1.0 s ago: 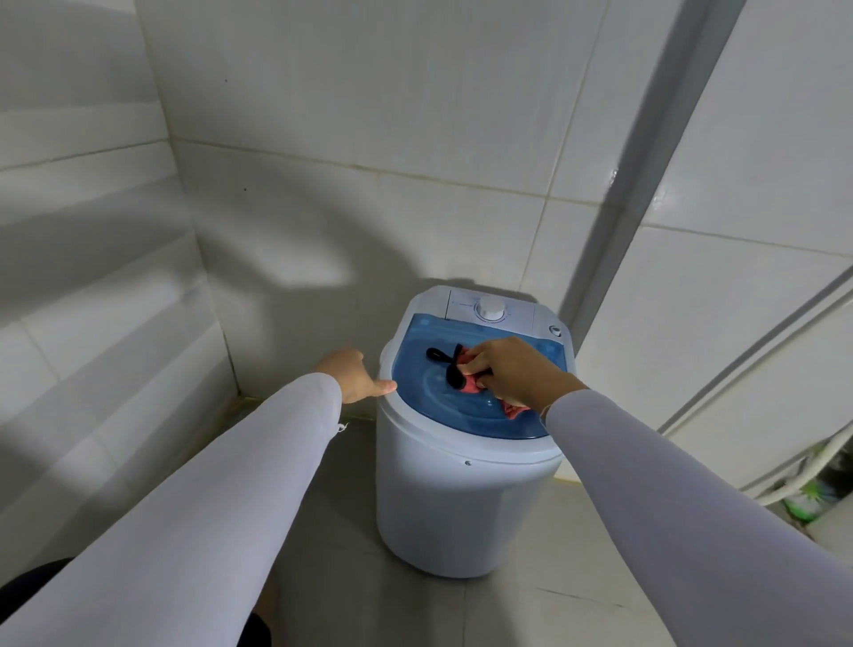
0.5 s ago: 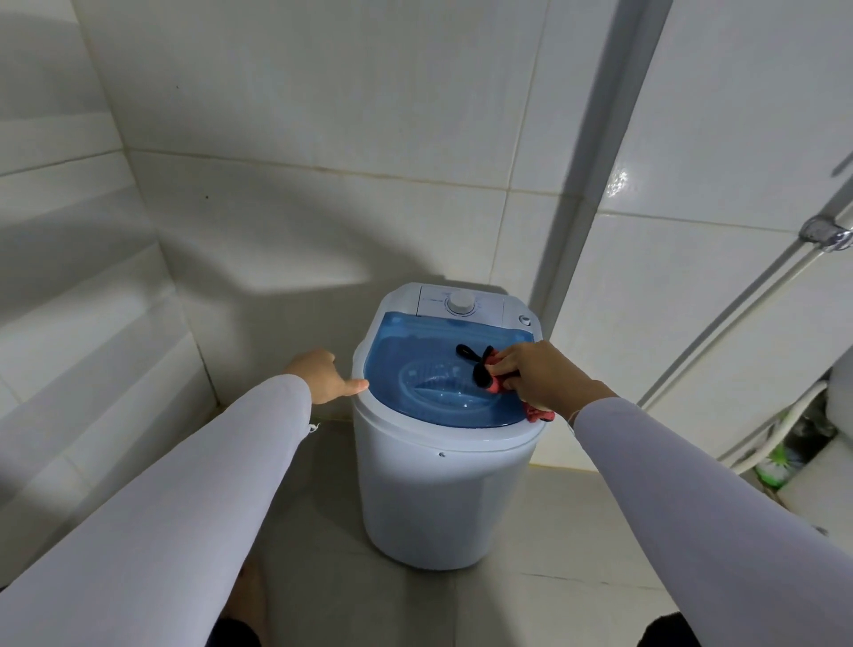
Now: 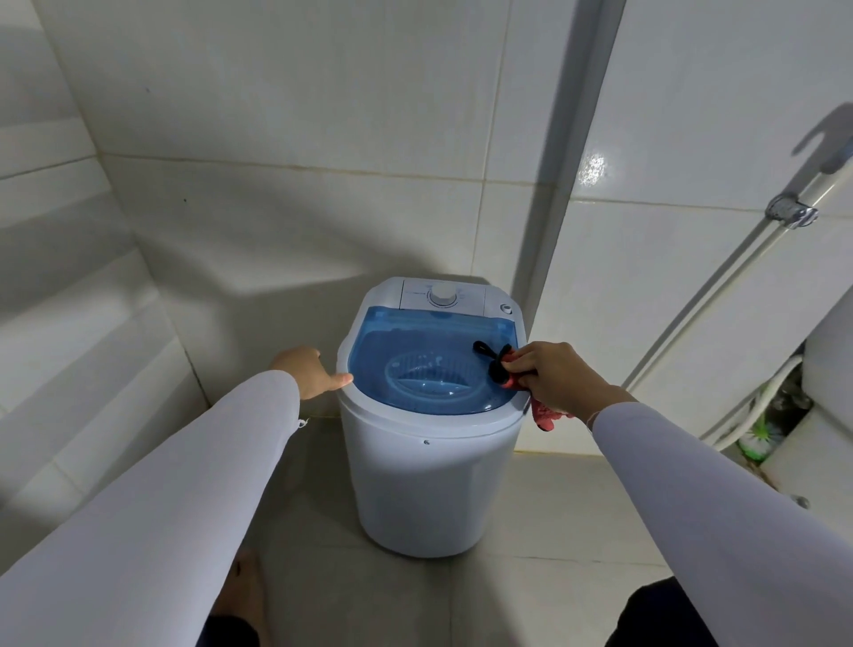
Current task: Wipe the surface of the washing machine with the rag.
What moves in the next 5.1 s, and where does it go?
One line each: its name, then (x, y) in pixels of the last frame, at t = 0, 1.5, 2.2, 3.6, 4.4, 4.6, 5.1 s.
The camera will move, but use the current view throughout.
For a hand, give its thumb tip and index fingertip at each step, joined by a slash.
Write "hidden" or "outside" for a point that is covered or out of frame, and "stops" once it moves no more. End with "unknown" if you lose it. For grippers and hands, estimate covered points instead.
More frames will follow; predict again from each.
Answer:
red rag with black trim: (514, 378) (373, 386) (465, 403) (465, 329) (441, 371) (441, 375) (447, 380)
left hand: (352, 373)/(316, 352) (367, 327)/(335, 332) (366, 326)/(336, 317) (366, 326)/(338, 315) (366, 326)/(337, 317) stops
right hand: (517, 373)/(499, 365) (380, 386)/(358, 381) (467, 400)/(443, 395) (476, 336)/(446, 315) (444, 367)/(425, 370) (433, 363)/(410, 360) (423, 361)/(405, 363)

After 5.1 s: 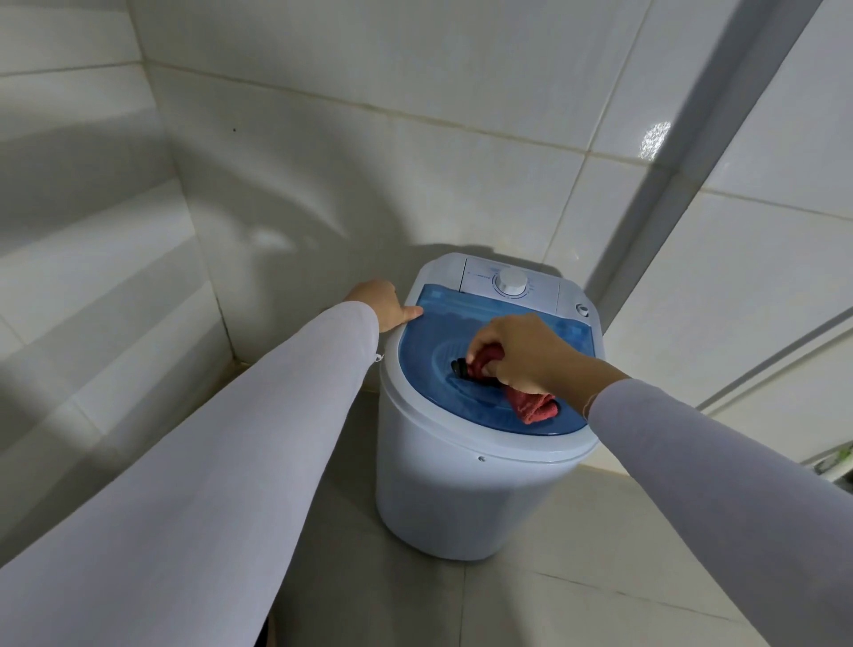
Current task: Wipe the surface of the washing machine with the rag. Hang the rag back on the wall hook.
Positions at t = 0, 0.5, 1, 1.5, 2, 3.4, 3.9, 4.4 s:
red rag with black trim: (514, 390) (528, 387) (527, 357) (522, 359) (532, 366) outside outside outside
left hand: (421, 307)/(389, 297) (422, 309)/(385, 295) (421, 308)/(386, 295) (425, 300)/(418, 280) (550, 397)/(508, 373) outside outside outside
right hand: (488, 361)/(465, 360) (515, 366)/(483, 369) (522, 326)/(495, 320) (557, 316)/(547, 311) (567, 367)/(552, 365) outside outside outside

